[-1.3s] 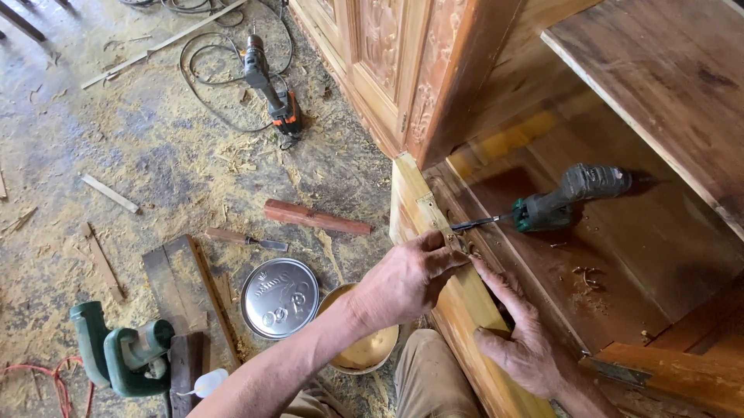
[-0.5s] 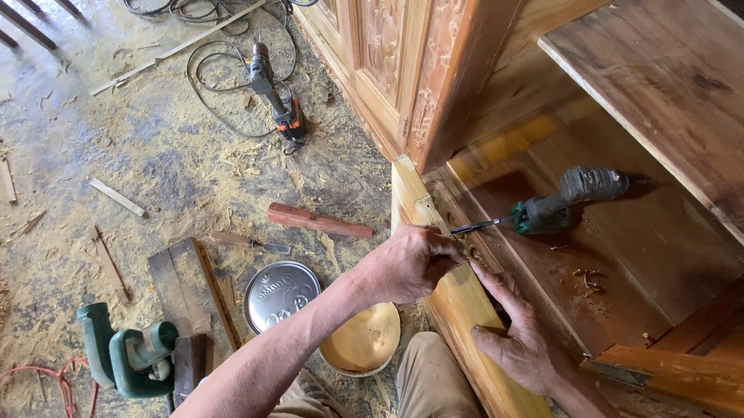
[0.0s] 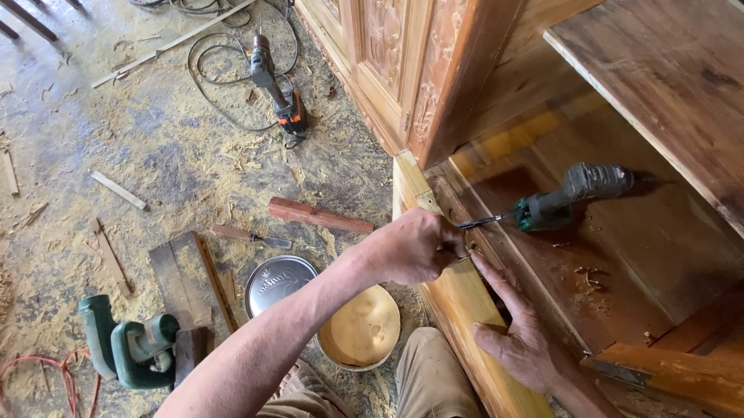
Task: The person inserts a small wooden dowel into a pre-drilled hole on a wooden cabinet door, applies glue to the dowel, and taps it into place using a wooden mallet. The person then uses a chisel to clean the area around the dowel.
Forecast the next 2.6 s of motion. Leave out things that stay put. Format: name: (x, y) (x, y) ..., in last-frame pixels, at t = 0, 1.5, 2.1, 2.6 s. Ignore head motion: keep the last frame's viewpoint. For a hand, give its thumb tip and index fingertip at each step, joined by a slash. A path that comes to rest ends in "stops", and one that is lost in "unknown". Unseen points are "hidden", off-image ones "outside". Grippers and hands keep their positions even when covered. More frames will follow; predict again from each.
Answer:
light wooden cabinet door: (467, 300) (474, 309) (467, 315) (466, 313)
left hand: (454, 255)/(453, 272) (445, 264)/(458, 256) (450, 270)/(453, 257) (445, 261)/(438, 266)
right hand: (481, 330)/(471, 254) (461, 287)/(468, 246) (457, 296)/(466, 259) (459, 289)/(465, 248)

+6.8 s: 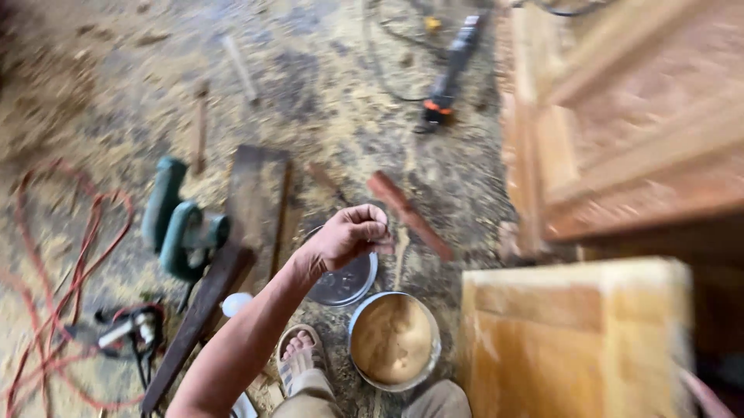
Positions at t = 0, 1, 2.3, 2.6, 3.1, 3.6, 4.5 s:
light wooden cabinet door: (572, 343) outside outside outside outside outside outside
left hand: (384, 227)/(383, 221) outside outside outside outside outside (418, 331)/(417, 331)
right hand: (687, 417)/(709, 373) outside outside outside outside outside outside

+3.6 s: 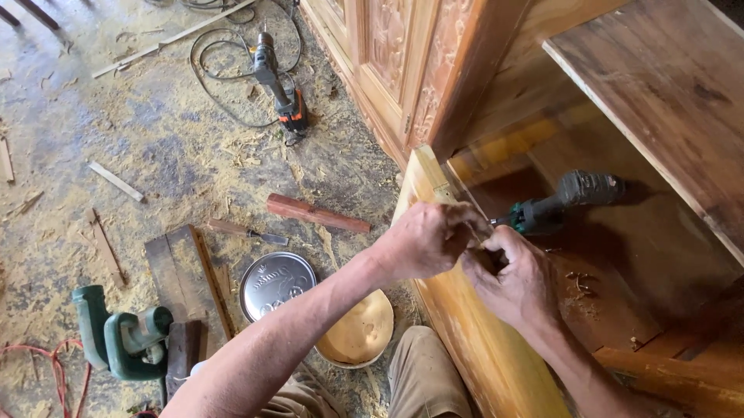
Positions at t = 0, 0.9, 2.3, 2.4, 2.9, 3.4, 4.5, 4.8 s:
light wooden cabinet door: (471, 308) (456, 261) (487, 287) (488, 288) (489, 288) (490, 287) (483, 299) (490, 295)
small wooden dowel: (484, 244) (502, 232) (524, 233) (525, 232) (526, 232) (526, 232) (504, 240) (498, 242)
left hand: (470, 227)/(483, 233) (351, 297)/(352, 299) (493, 248)/(497, 242) (492, 252)/(494, 250) (455, 262)/(495, 237) (454, 263)/(492, 233) (496, 234)/(495, 241) (492, 242)/(490, 243)
right hand: (468, 256)/(489, 249) (496, 260)/(508, 251) (513, 246)/(532, 227) (513, 244)/(533, 227) (512, 242)/(533, 227) (513, 242)/(533, 228) (483, 264)/(517, 230) (525, 263)/(523, 235)

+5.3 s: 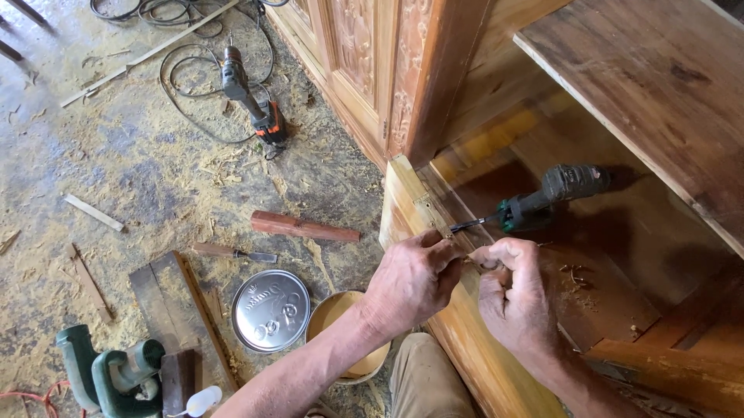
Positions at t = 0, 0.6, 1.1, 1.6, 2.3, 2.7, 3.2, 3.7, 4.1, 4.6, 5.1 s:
light wooden cabinet door: (465, 311) (465, 315) (465, 316) (461, 318) (458, 319) (456, 318) (460, 322) (458, 317) (460, 317) (472, 324) (464, 322)
left hand: (455, 265)/(459, 261) (452, 264)/(447, 268) (456, 265)/(463, 257) (458, 262)/(458, 256) (452, 257)/(461, 255) (483, 246)/(454, 257) (454, 254)/(449, 259) (452, 242)/(450, 262) (447, 251)/(444, 258) (457, 249)/(451, 257) (463, 248)/(453, 253)
right hand: (492, 273)/(490, 250) (485, 274)/(486, 250) (485, 275)/(486, 248) (450, 277)/(472, 240) (452, 273)/(466, 235) (445, 281)/(480, 223) (453, 285)/(466, 253) (436, 285)/(454, 259) (442, 281)/(455, 258) (449, 282)/(456, 253) (449, 265)/(461, 243)

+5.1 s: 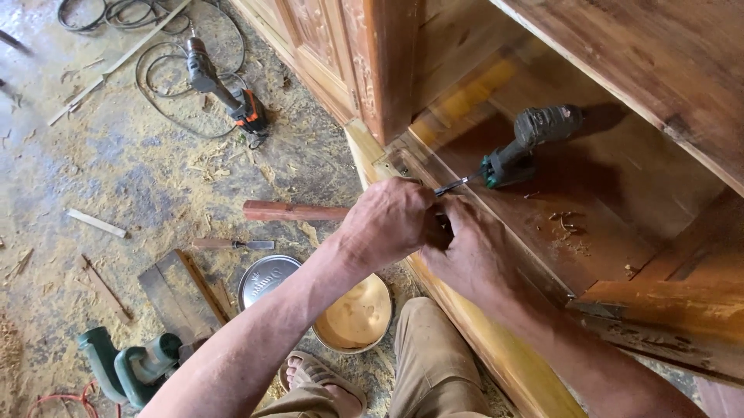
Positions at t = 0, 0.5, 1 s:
light wooden cabinet door: (444, 290) (440, 287) (429, 275)
left hand: (430, 215)/(422, 222) (409, 211)/(409, 227) (397, 218)/(407, 216)

